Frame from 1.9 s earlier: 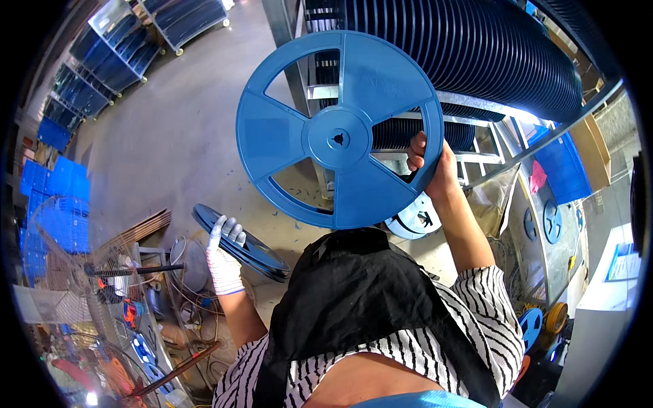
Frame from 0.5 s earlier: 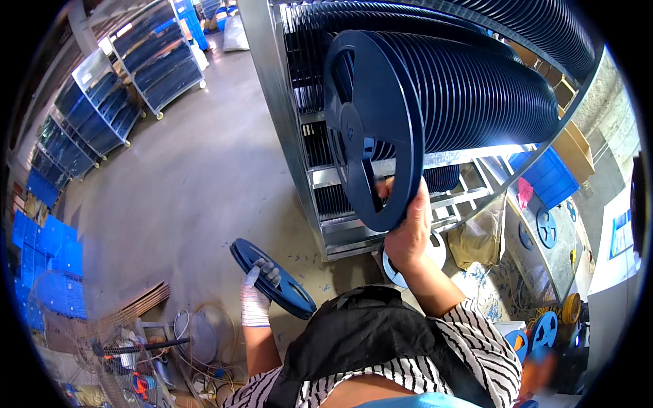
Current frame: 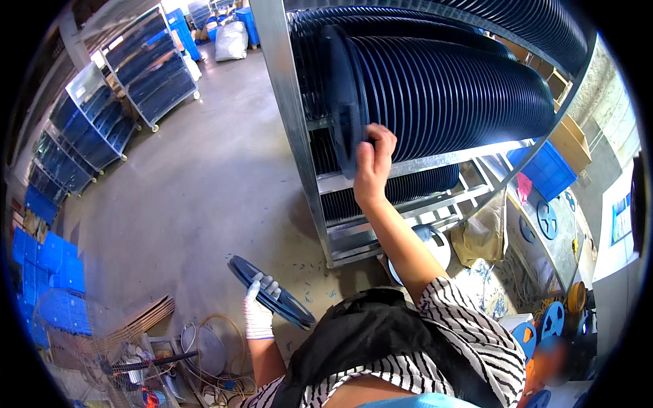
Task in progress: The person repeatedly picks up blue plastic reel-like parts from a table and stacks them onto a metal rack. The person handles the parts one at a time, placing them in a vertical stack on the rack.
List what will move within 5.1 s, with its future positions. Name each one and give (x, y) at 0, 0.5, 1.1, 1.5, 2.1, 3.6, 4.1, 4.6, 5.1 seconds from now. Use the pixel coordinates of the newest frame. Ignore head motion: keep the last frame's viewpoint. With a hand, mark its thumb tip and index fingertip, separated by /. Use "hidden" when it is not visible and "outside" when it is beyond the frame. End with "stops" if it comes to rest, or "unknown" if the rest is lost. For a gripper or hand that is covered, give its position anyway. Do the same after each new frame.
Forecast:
blue plastic reel: (272, 291) (276, 295) (283, 309) (287, 297) (299, 271) (360, 233) (405, 203) (418, 186) (411, 202)
blue plastic reel: (268, 296) (272, 301) (279, 316) (277, 312) (244, 331) (264, 327) (268, 326) (266, 322) (265, 319)
left hand: (256, 282)/(259, 275) (257, 287)/(264, 280) (271, 302)/(272, 295) (249, 345)/(243, 312) (243, 340)/(227, 316) (239, 329)/(242, 311) (243, 323)/(249, 306) (240, 319)/(245, 303) (240, 313)/(245, 298)
right hand: (357, 141)/(365, 128) (339, 161)/(346, 134) (344, 212)/(345, 186) (345, 317)/(326, 303) (392, 276)/(376, 276) (439, 204)/(428, 212) (476, 191)/(466, 197) (495, 192)/(482, 192) (478, 222)/(469, 224)

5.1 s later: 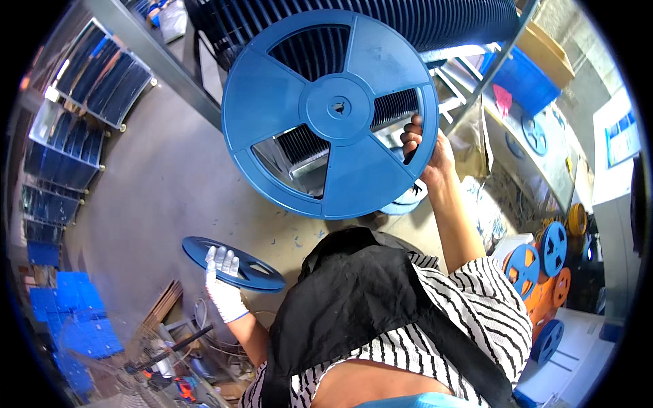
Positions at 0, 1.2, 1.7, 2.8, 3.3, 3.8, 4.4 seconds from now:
blue plastic reel: (338, 107) (423, 189) (424, 176) (311, 63) (246, 44) (238, 44) (238, 44)
blue plastic reel: (235, 264) (295, 239) (297, 236) (259, 252) (254, 239) (254, 251) (236, 243)
left hand: (209, 262)/(213, 247) (270, 236)/(276, 226) (271, 245)/(275, 233) (252, 252)/(251, 245) (247, 236)/(247, 232) (248, 248)/(246, 244) (222, 253)/(224, 246)
right hand: (427, 117)/(417, 121) (459, 233)/(453, 230) (476, 212)/(467, 212) (447, 87)/(410, 92) (277, 94)/(276, 76) (265, 72)/(280, 41) (290, 187)/(270, 168)

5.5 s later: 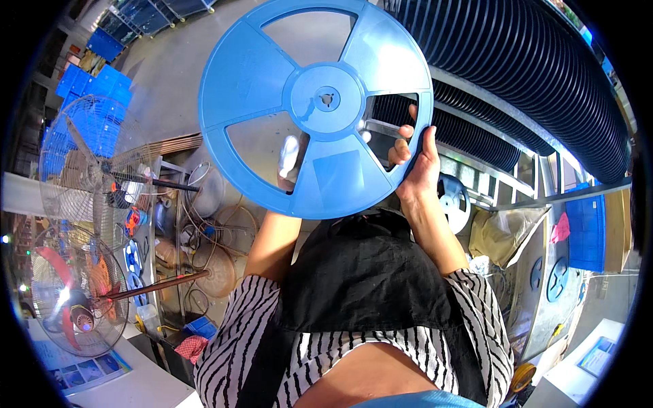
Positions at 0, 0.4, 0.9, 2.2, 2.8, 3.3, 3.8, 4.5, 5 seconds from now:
blue plastic reel: (324, 100) (363, 105) (398, 107) (421, 142) (426, 145) (431, 142) (429, 134) (442, 125) (442, 122)
left hand: (292, 138)/(344, 105) (341, 126)/(388, 118) (377, 142)/(418, 132) (396, 167)/(421, 135) (397, 164)/(426, 142) (400, 159)/(430, 141) (403, 156)/(430, 125) (355, 69)/(343, 35) (412, 157)/(415, 103)
right hand: (437, 128)/(414, 107) (474, 166)/(454, 146) (483, 208)/(467, 193) (525, 185)/(528, 175) (483, 139)/(479, 138) (481, 137)/(479, 138) (494, 144)/(491, 134) (501, 182)/(487, 168) (509, 178)/(497, 165)

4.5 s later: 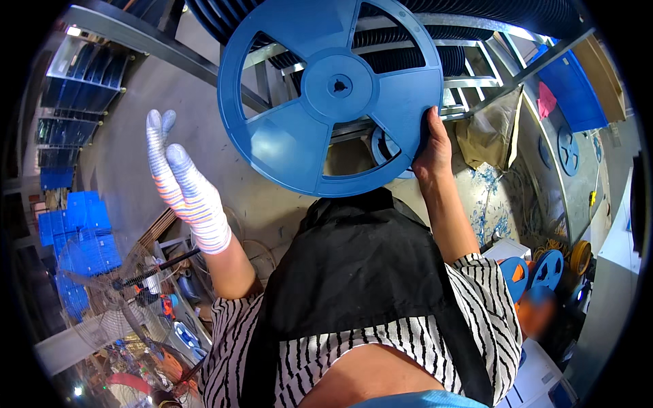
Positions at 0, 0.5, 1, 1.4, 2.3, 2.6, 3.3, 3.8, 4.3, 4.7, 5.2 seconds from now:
blue plastic reel: (338, 87) (320, 93) (269, 60) (216, 43) (245, 1) (238, 5) (189, 19) (196, 6) (209, 1) outside outside
left hand: (180, 139)/(160, 113) (308, 151)/(270, 104) (270, 119)/(224, 83) (226, 78)/(217, 54) (234, 23)/(232, 13) (226, 21)/(226, 12) (215, 63)/(224, 63) (227, 102)/(226, 78) (249, 81)/(240, 60) (253, 74)/(247, 58) (265, 68)/(241, 59)
right hand: (435, 105)/(415, 97) (438, 98)/(419, 89) (443, 136)/(396, 105) (401, 128)/(369, 117) (346, 114)/(330, 113) (341, 112)/(327, 111) (180, 91)/(186, 74) (166, 27)/(176, 26) outside (225, 57)/(230, 16) (330, 121)/(342, 88)

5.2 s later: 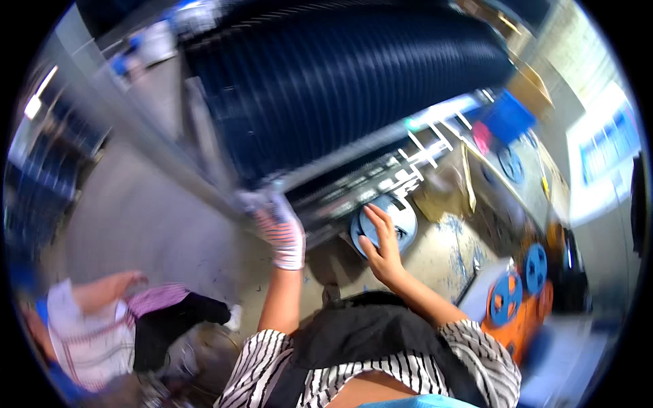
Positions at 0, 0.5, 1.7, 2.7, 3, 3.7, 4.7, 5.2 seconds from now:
blue plastic reel: (504, 299) (504, 299) (532, 265) (543, 249) (529, 276) (465, 292) (373, 317) (357, 249)
blue plastic reel: hidden (514, 293) (547, 262) (569, 247) (569, 275) (495, 314) (360, 390) (339, 364)
left hand: (274, 201)/(246, 194) (392, 266)/(376, 241) (481, 269)/(483, 257) (514, 257)/(521, 241) (523, 285)/(519, 276) (417, 335)/(416, 321) (294, 365)/(301, 357) (280, 364)/(282, 355)
right hand: (360, 241)/(365, 211) (431, 301)/(434, 293) (507, 275)/(509, 270) (535, 258)/(536, 255) (523, 276)/(526, 266) (474, 315)/(489, 298) (444, 288)/(436, 292) (427, 238)/(420, 239)

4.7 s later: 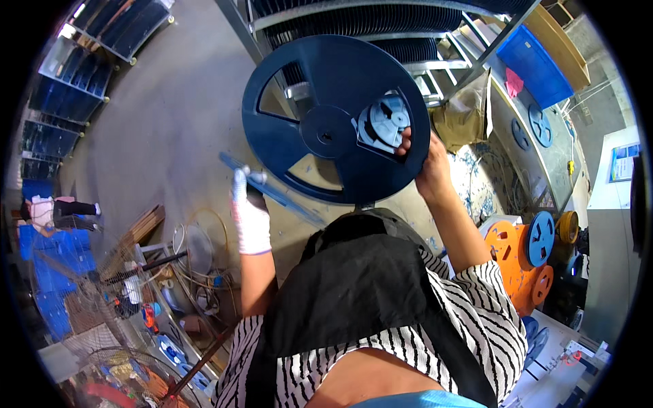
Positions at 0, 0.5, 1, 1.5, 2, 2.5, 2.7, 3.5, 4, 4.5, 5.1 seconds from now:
blue plastic reel: (328, 133) (331, 81) (359, 52) (354, 7) outside outside outside outside hidden hidden hidden
blue plastic reel: (271, 190) (261, 184) (251, 161) (226, 141) (225, 131) (211, 148) (207, 151) (224, 134) (252, 152) (289, 179) (301, 161)
blue plastic reel: (389, 120) (389, 120) (389, 120) (389, 120) (389, 120) (389, 120) (389, 120) (389, 120) (389, 120) (399, 119) (411, 111)
left hand: (234, 174)/(246, 172) (225, 178)/(233, 175) (223, 153)/(231, 156) (209, 130)/(215, 136) (208, 122)/(216, 131) (195, 142)/(200, 146) (190, 146)/(196, 150) (204, 127)/(214, 128) (227, 145)/(236, 152) (266, 174)/(268, 180) (278, 160)/(280, 166)
right hand: (418, 131)/(408, 133) (413, 88)/(405, 88) (440, 67)/(431, 65) (449, 26)/(431, 20) outside outside outside (305, 70)/(303, 48) (371, 190)/(374, 192) (397, 158)/(398, 153) (397, 164)/(398, 158)

